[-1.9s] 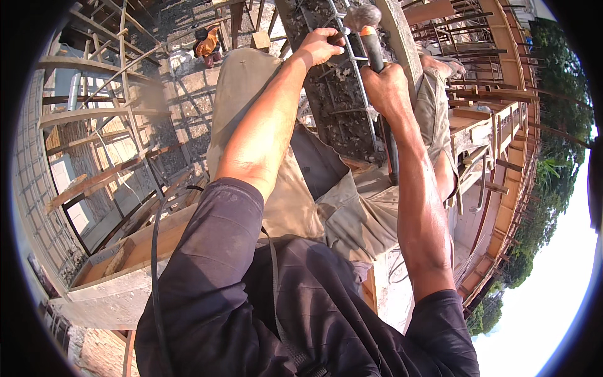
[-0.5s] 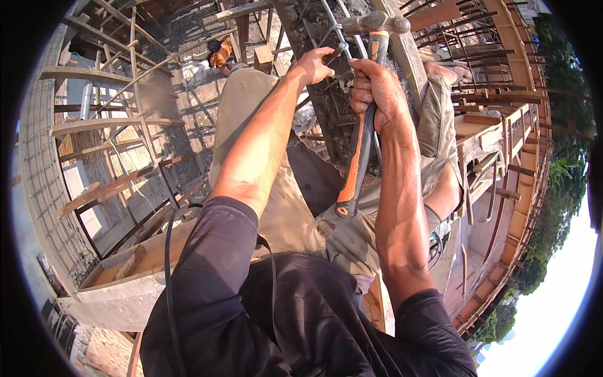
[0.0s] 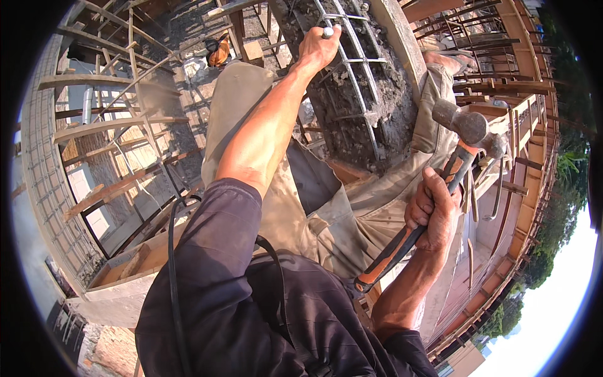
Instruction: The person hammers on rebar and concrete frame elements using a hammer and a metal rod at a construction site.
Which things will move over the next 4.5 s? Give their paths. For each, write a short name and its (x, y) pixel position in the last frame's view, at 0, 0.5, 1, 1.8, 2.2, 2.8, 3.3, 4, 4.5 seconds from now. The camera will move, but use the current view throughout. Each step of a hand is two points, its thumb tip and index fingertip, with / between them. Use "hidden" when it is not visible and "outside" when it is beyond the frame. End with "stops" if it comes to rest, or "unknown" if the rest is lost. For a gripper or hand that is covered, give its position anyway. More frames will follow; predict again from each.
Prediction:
ball-peen hammer with orange and black handle: (446, 182) (444, 206) (432, 209) (422, 233) (420, 231) (421, 243) (412, 267) (468, 325) (504, 336)
long steel chisel rod: (325, 37) (329, 38) (316, 15) (315, 15) (322, 25) (313, 7) (311, 12) (194, 13) (120, 39)
left hand: (341, 29)/(329, 41) (342, 28)/(332, 42) (333, 13)/(322, 23) (329, 4)/(322, 21) (339, 14)/(326, 34) outside/(321, 12) outside/(319, 17) outside unknown
right hand: (432, 166)/(435, 190) (423, 198)/(428, 212) (412, 205)/(417, 222) (402, 226)/(406, 235) (398, 222)/(403, 235) (400, 234)/(404, 245) (387, 258)/(391, 273) (470, 311)/(463, 310) (532, 327)/(528, 314)

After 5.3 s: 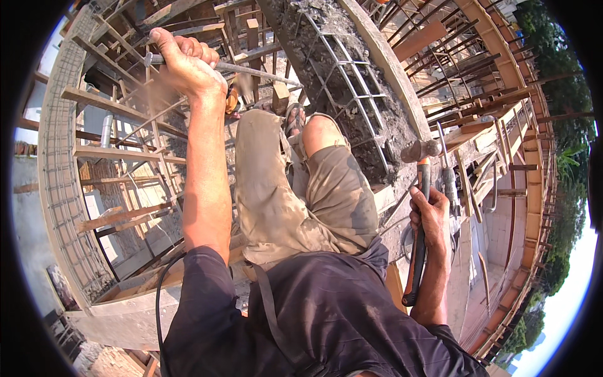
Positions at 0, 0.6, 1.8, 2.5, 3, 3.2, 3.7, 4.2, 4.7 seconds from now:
ball-peen hammer with orange and black handle: (423, 203) (390, 200) (419, 136) (408, 130) (386, 134) (394, 117) (399, 114) (395, 136) (410, 148)
long steel chisel rod: (226, 67) (301, 69) (339, 108) (343, 103) (339, 104) (340, 107) (346, 110) (345, 110) (366, 116)
left hand: (150, 34)/(184, 57) (286, 35)/(301, 61) (349, 89)/(350, 105) (347, 87)/(349, 97) (346, 87)/(349, 100) (345, 90)/(347, 102) (353, 97)/(352, 106) (352, 96)/(352, 105) (377, 104)/(373, 117)
right hand: (414, 189)/(414, 198) (378, 195)/(383, 201) (408, 146)/(407, 159) (385, 131)/(393, 148) (374, 145)/(389, 161) (373, 133)/(388, 151) (381, 129)/(392, 147) (377, 152)/(390, 167) (397, 160)/(405, 173)

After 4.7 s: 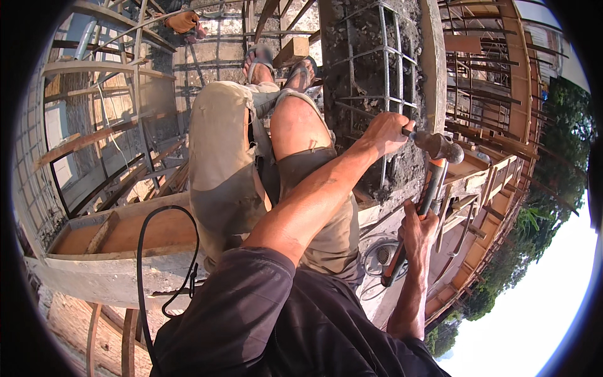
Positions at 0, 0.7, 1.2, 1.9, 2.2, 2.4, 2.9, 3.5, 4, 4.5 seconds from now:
ball-peen hammer with orange and black handle: (427, 196) (412, 191) (410, 180) (445, 194) (411, 193) (418, 206) (425, 215) (442, 210) (483, 176) (508, 177)
long steel chisel rod: (394, 127) (382, 118) (380, 119) (379, 113) (384, 119) (385, 145) (387, 121) (417, 94) (398, 85) (386, 76)
left hand: (413, 123)/(400, 132) (401, 108)/(391, 115) (394, 119)/(394, 115) (393, 110)/(383, 113) (399, 117)/(389, 124) (412, 143)/(405, 141) (400, 116)/(392, 120) (451, 81)/(433, 98) (419, 79)/(411, 86) (403, 66)/(391, 80)
right hand: (408, 201)/(410, 217) (395, 193)/(399, 212) (395, 188)/(400, 206) (414, 189)/(411, 209) (396, 199)/(397, 216) (400, 213)/(402, 228) (408, 218)/(408, 233) (416, 212)/(417, 226) (451, 174)/(448, 193) (477, 160)/(474, 183)

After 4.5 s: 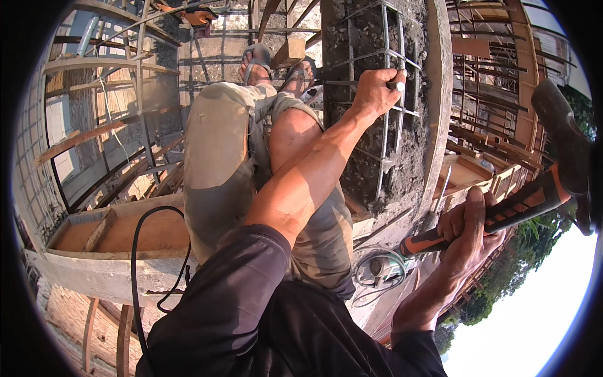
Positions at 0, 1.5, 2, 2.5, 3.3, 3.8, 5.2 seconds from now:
ball-peen hammer with orange and black handle: (509, 211) (511, 220) (444, 185) (433, 223) (412, 234) (404, 243) (347, 238)
long steel chisel rod: (386, 85) (390, 88) (391, 91) (386, 104) (386, 94) (382, 114) (507, 238)
left hand: (406, 75)/(393, 88) (413, 85)/(402, 90) (414, 88)/(402, 93) (413, 101)/(397, 108) (412, 91)/(396, 98) (410, 107)/(390, 115) (584, 221)/(523, 226)
right hand: (477, 189)/(471, 214) (489, 179)/(473, 206) (418, 181)/(420, 200) (413, 218)/(415, 238) (394, 234)/(396, 248) (385, 244)/(387, 258) (339, 247)/(337, 254)

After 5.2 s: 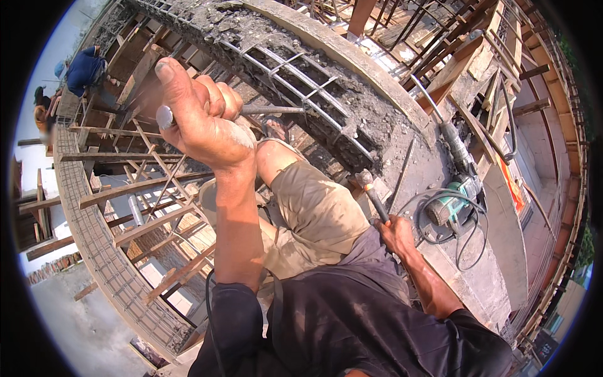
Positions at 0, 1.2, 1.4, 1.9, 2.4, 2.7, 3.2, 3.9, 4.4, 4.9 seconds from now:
ball-peen hammer with orange and black handle: (382, 211) (376, 211) (395, 200) (399, 127) (450, 111) (530, 133) (436, 131) (532, 237) (440, 139) (408, 143)
long steel chisel rod: (243, 110) (322, 53) (319, 54) (340, 78) (341, 52) (328, 56) (334, 57) (333, 62) (326, 65) (334, 66)
left hand: (155, 68)/(196, 118) (347, 37)/(330, 69) (344, 36)/(332, 69) (392, 56)/(379, 60) (363, 52)/(357, 60) (354, 53)/(342, 65) (360, 57)/(349, 64) (365, 67)/(346, 74) (354, 72)/(344, 76) (364, 76)/(352, 74)
right hand: (378, 223)/(386, 231) (372, 221)/(380, 227) (382, 204)/(392, 210) (381, 146)/(401, 168) (408, 116)/(419, 146) (482, 100)/(482, 115) (403, 147)/(422, 164) unknown

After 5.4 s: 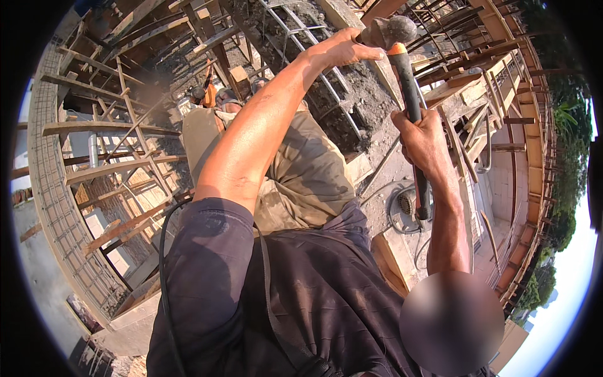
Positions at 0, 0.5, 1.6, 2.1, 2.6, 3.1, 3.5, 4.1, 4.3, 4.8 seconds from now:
ball-peen hammer with orange and black handle: (412, 104) (523, 103) (534, 153) (411, 122) (398, 114) (385, 180) (365, 187) (355, 185) stops
long steel chisel rod: (356, 41) (359, 44) (355, 47) (342, 52) (345, 44) (357, 28) (353, 29) (349, 23) (343, 59) (345, 46)
left hand: (384, 55)/(374, 48) (383, 60)/(363, 59) (381, 58)/(361, 58) (376, 58)/(362, 56) (371, 54)/(362, 53) (373, 31)/(364, 32) (371, 32)/(357, 40) (369, 21)/(357, 36) (368, 61)/(347, 60) (357, 21)/(341, 43)
right hand: (395, 116)/(407, 137) (504, 47)/(498, 89) (565, 93)/(549, 100) (388, 142)/(394, 157) (383, 128)/(392, 145) (373, 185)/(383, 196) (357, 193)/(363, 206) (347, 188)/(351, 200) stops

